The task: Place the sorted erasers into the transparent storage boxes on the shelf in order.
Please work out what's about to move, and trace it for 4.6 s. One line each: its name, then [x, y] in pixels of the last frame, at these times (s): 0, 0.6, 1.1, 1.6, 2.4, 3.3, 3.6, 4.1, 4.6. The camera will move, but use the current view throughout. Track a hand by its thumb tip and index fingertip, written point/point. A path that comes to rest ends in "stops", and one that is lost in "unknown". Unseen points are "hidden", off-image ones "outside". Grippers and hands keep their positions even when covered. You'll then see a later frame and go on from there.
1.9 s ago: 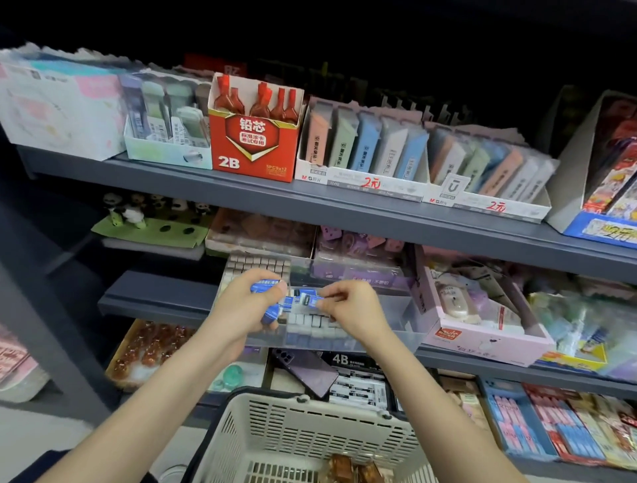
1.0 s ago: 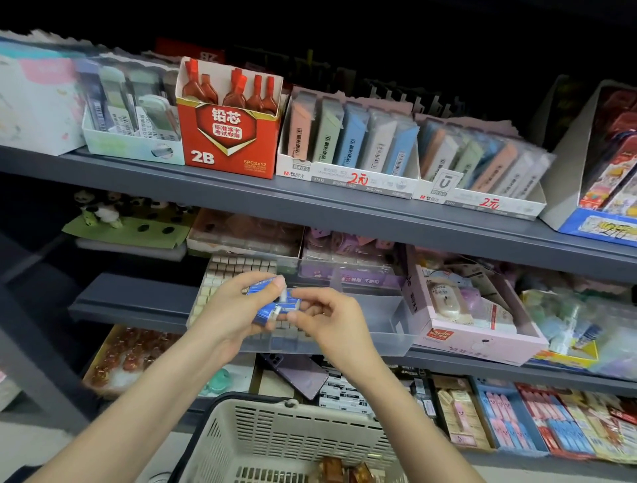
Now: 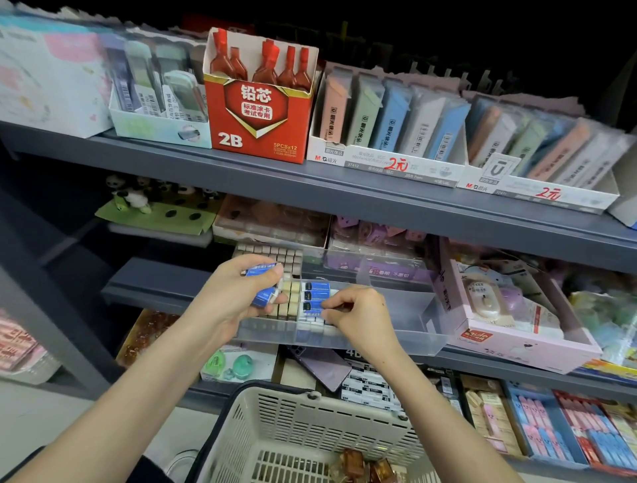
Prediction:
blue-sleeved eraser: [260, 270] [334, 270] [326, 314] [315, 318] stops
blue-sleeved eraser: hidden hidden hidden [267, 274] [357, 275] [344, 288] stops
blue-sleeved eraser: hidden hidden hidden hidden [292, 288] [295, 281] [336, 281] [352, 297] [348, 300]
blue-sleeved eraser: [265, 296] [280, 307] [274, 298] [274, 295] [301, 311] [305, 304] [312, 301] [308, 290] [313, 287]
left hand: [283, 268]/[282, 263] [301, 283]/[300, 284] [284, 281]/[288, 277] [283, 277]/[286, 273] [320, 282]/[322, 285] [312, 264]/[315, 288] [320, 268]/[330, 291] [318, 288]/[307, 285] [323, 296]/[312, 283]
right hand: [322, 310]/[321, 303] [342, 275]/[339, 270] [318, 301]/[300, 295] [324, 316]/[315, 314] [363, 278]/[363, 272] [338, 285]/[337, 276] [341, 291]/[341, 280] [345, 298]/[356, 280] [336, 314]/[351, 299]

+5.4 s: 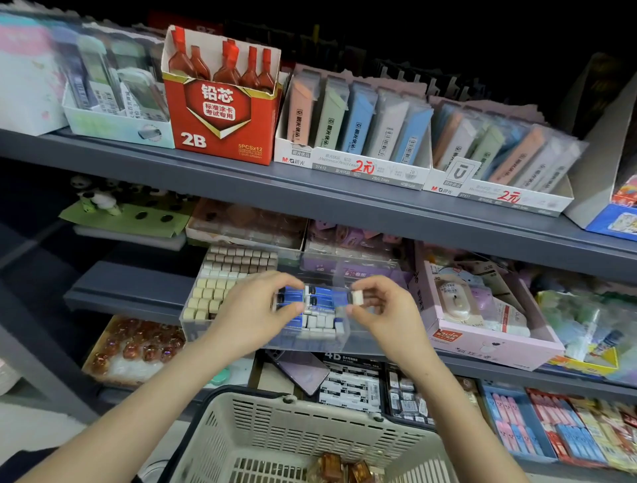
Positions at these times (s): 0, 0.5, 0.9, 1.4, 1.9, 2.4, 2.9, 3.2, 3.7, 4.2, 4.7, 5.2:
blue-sleeved eraser: [345, 298] [321, 312] stops
blue-sleeved eraser: hidden hidden outside outside outside outside outside outside [325, 380] [318, 324] [320, 325] hidden
blue-sleeved eraser: hidden hidden hidden outside outside outside outside [273, 457] [305, 371] [280, 297] [292, 298] [348, 336]
left hand: [306, 300]/[306, 282] [304, 315]/[306, 286] [288, 319]/[289, 298] outside/[198, 456] outside/[201, 455] outside/[195, 457] outside/[222, 482] [276, 482]/[287, 459] [317, 392]/[322, 373] [290, 313]/[288, 297] [300, 315]/[294, 294] [352, 351]/[353, 336]
right hand: [343, 306]/[347, 292] [315, 311]/[312, 301] [323, 312]/[325, 306] outside outside outside outside [271, 463]/[293, 420] [319, 371]/[326, 343] [329, 311]/[319, 312] [321, 313]/[319, 309] [349, 333]/[352, 318]

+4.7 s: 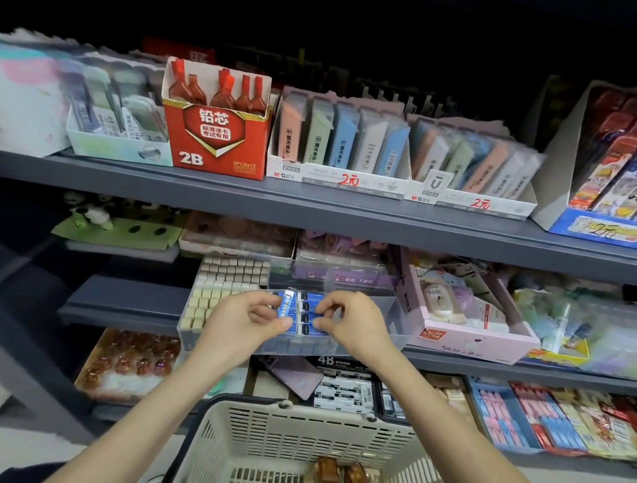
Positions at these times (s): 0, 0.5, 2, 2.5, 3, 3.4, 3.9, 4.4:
blue-sleeved eraser: [287, 304] [341, 337] [331, 310] stops
left hand: [294, 320]/[288, 300] [344, 351]/[345, 337] [311, 325]/[306, 328] [309, 324]/[305, 327] [308, 332]/[313, 317] outside [334, 460]/[319, 459] outside/[326, 471]
right hand: [314, 318]/[312, 314] [341, 335]/[343, 321] [322, 318]/[321, 295] [324, 317]/[321, 295] [336, 311]/[334, 300] outside [354, 480]/[378, 477] [342, 482]/[359, 473]

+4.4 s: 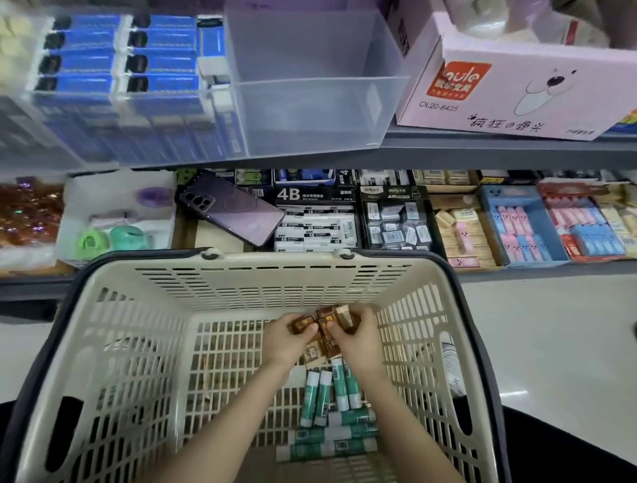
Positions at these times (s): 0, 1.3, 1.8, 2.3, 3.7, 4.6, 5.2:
cream bottle-shaped eraser: [344, 317] [320, 306] hidden outside [275, 21] [268, 49] hidden
brown bottle-shaped eraser: [327, 321] [267, 340] hidden hidden outside outside outside
brown bottle-shaped eraser: [303, 325] [220, 343] hidden hidden hidden hidden outside
left hand: [316, 325]/[305, 314] [279, 381]/[295, 280] unknown
right hand: [323, 323]/[344, 311] [287, 353]/[280, 276] unknown

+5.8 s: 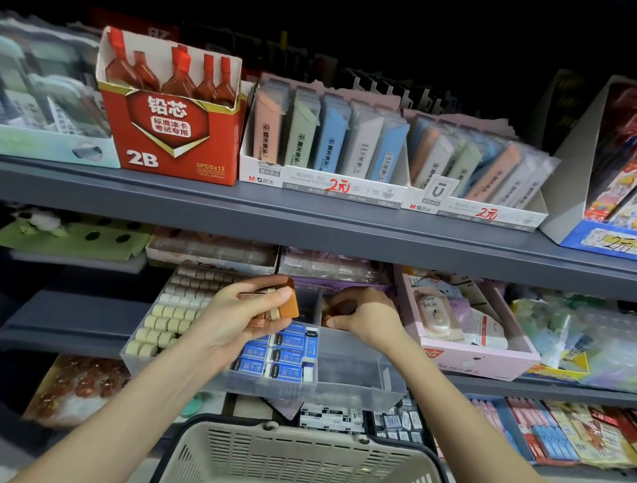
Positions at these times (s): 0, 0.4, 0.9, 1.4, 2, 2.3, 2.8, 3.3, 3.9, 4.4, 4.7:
orange-brown bottle-shaped eraser: [287, 303] [287, 302] [293, 308] [306, 316] [322, 323] [355, 315] [332, 324] [331, 326] stops
cream bottle-shaped eraser: [273, 313] [273, 311] [278, 311] [294, 323] [305, 336] [297, 329] [293, 319] [316, 326] [373, 310] [353, 311] [353, 311]
brown bottle-shaped eraser: hidden hidden hidden [273, 334] [286, 343] [281, 340] [275, 332] [293, 346] [288, 336] [302, 319] [309, 318]
left hand: [291, 296]/[291, 283] [290, 294]/[291, 281] [300, 302]/[299, 286] [304, 299]/[312, 296] [323, 316]/[326, 301] [311, 311]/[314, 300] [303, 307]/[308, 297] [322, 337]/[326, 304] [300, 352]/[313, 319] [320, 336]/[303, 308] [328, 339]/[315, 306]
right hand: [326, 321]/[328, 302] [330, 317]/[342, 315] [331, 309]/[348, 312] [310, 323]/[306, 297] [310, 335]/[321, 305] [357, 312]/[358, 308] [351, 319]/[333, 315] [332, 321]/[323, 300] [374, 310]/[379, 300] [366, 310]/[356, 300] [361, 308]/[350, 302]

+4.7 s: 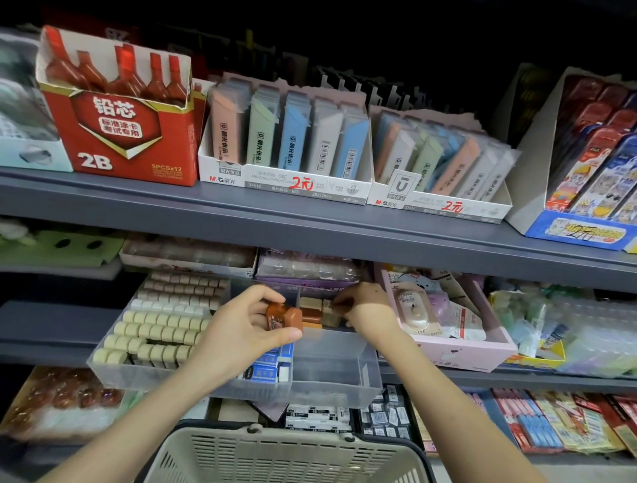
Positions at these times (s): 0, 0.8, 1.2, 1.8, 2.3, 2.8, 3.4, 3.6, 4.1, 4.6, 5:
brown bottle-shaped eraser: [284, 318] [339, 335] [353, 311] [333, 326] stops
brown bottle-shaped eraser: hidden hidden hidden hidden hidden outside outside outside outside outside [289, 472]
cream bottle-shaped eraser: hidden hidden hidden hidden hidden hidden outside outside outside outside [377, 343]
left hand: [301, 338]/[288, 306] [322, 339]/[320, 315] [341, 338]/[312, 288] [318, 358]/[312, 288] [321, 351]/[313, 289] outside/[285, 475] outside outside outside outside/[304, 468] outside/[296, 423]
right hand: [341, 306]/[331, 301] [349, 337]/[349, 324] [351, 304]/[357, 295] [329, 327]/[332, 314] [327, 323]/[330, 315] outside outside outside outside outside/[346, 463] [373, 349]/[379, 321]

